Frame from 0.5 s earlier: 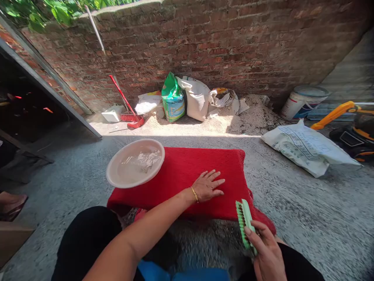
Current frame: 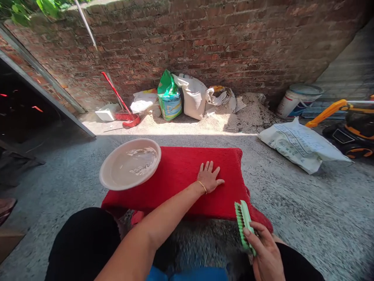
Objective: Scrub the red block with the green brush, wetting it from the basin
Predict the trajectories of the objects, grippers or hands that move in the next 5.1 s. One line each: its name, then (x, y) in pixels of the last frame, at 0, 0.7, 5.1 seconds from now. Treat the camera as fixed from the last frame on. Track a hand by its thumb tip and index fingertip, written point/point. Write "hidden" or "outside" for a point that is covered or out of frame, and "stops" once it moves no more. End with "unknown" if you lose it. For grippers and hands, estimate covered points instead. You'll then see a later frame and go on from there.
green scrub brush: (245, 227) (232, 222) (209, 209)
left hand: (223, 181)/(218, 168) (187, 179)/(188, 180) unknown
right hand: (245, 229)/(249, 224) (231, 224)/(237, 220) (201, 215)/(211, 211)

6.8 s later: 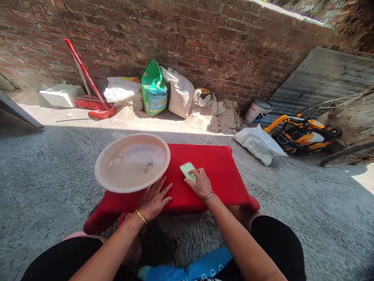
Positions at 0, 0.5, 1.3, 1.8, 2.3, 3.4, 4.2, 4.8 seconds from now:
green scrub brush: (189, 173) (268, 188) (208, 157) (180, 146) (244, 155) (242, 159) (243, 163) (188, 164)
right hand: (187, 180)/(190, 173) (259, 191)/(265, 189) (205, 162)/(208, 159) (180, 151)/(181, 147) (239, 157)/(243, 156) (238, 161)/(242, 161) (239, 167)/(243, 165) (182, 168)/(188, 167)

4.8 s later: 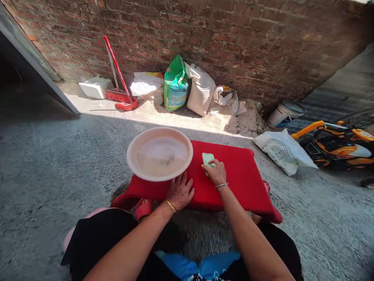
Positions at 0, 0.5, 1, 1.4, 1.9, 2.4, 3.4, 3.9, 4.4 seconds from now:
green scrub brush: (209, 161) (239, 163) (200, 167) (251, 175) (196, 181) (264, 191) (218, 194) (282, 212) (234, 184)
left hand: (192, 188)/(192, 179) (191, 187)/(192, 179) (188, 185)/(189, 179) (189, 183)/(189, 179) (201, 222)/(209, 218) (194, 201)/(201, 193) (193, 183)/(198, 177) (188, 201)/(190, 193) (189, 191)/(190, 189)
right hand: (202, 164)/(208, 164) (236, 167)/(240, 164) (195, 172)/(201, 171) (247, 180)/(253, 179) (191, 189)/(195, 184) (257, 195)/(264, 193) (217, 206)/(219, 198) (272, 213)/(278, 215) (232, 193)/(236, 188)

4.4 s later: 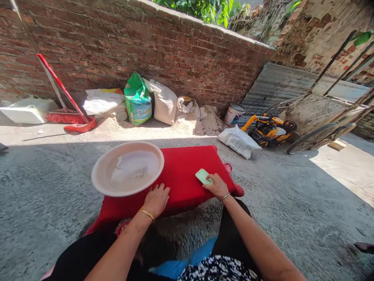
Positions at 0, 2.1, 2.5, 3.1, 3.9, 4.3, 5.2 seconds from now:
green scrub brush: (205, 177) (222, 162) (217, 149) (217, 149) (200, 145) (189, 153) (205, 158)
left hand: (167, 196)/(168, 194) (171, 193)/(173, 185) (171, 193)/(174, 184) (176, 192)/(176, 184) (177, 193)/(176, 185) (177, 192)/(176, 185) (171, 188)/(173, 184)
right hand: (204, 185)/(206, 180) (223, 162)/(223, 163) (218, 148)/(216, 149) (214, 150)/(216, 151) (199, 149)/(202, 147) (188, 156)/(191, 155) (199, 161)/(205, 163)

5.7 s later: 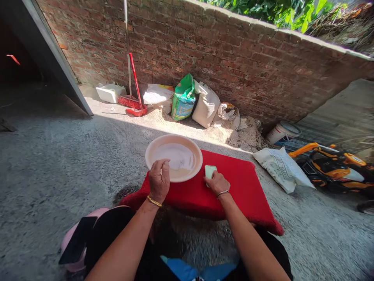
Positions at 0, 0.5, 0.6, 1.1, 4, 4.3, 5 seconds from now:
green scrub brush: (210, 173) (198, 181) (197, 182) (215, 189) (300, 232) (291, 229) (263, 222)
left hand: (166, 163)/(170, 161) (170, 160)/(174, 159) (168, 160)/(172, 159) (173, 162)/(177, 161) (216, 183)/(217, 184) (217, 184)/(217, 185) (211, 179)/(210, 179)
right hand: (205, 177)/(212, 178) (194, 177)/(198, 183) (195, 178)/(198, 181) (214, 188)/(216, 188) (299, 227)/(302, 230) unknown

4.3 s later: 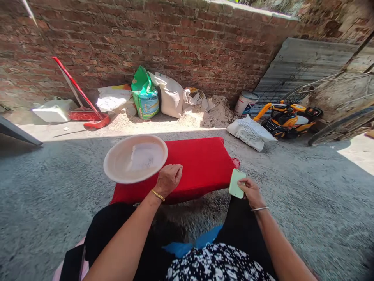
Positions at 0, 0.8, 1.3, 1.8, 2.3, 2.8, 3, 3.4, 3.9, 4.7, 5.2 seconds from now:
green scrub brush: (254, 181) (232, 185) (217, 191) (203, 196) (201, 190) (205, 177) (185, 165) (204, 158) (230, 154) (235, 150) (206, 149)
left hand: (180, 169)/(183, 170) (173, 167)/(175, 167) (197, 182)/(197, 181) (199, 191)/(200, 180) (198, 188)/(198, 178) (184, 176)/(184, 172) (175, 177)/(176, 173) (176, 176)/(175, 170) stops

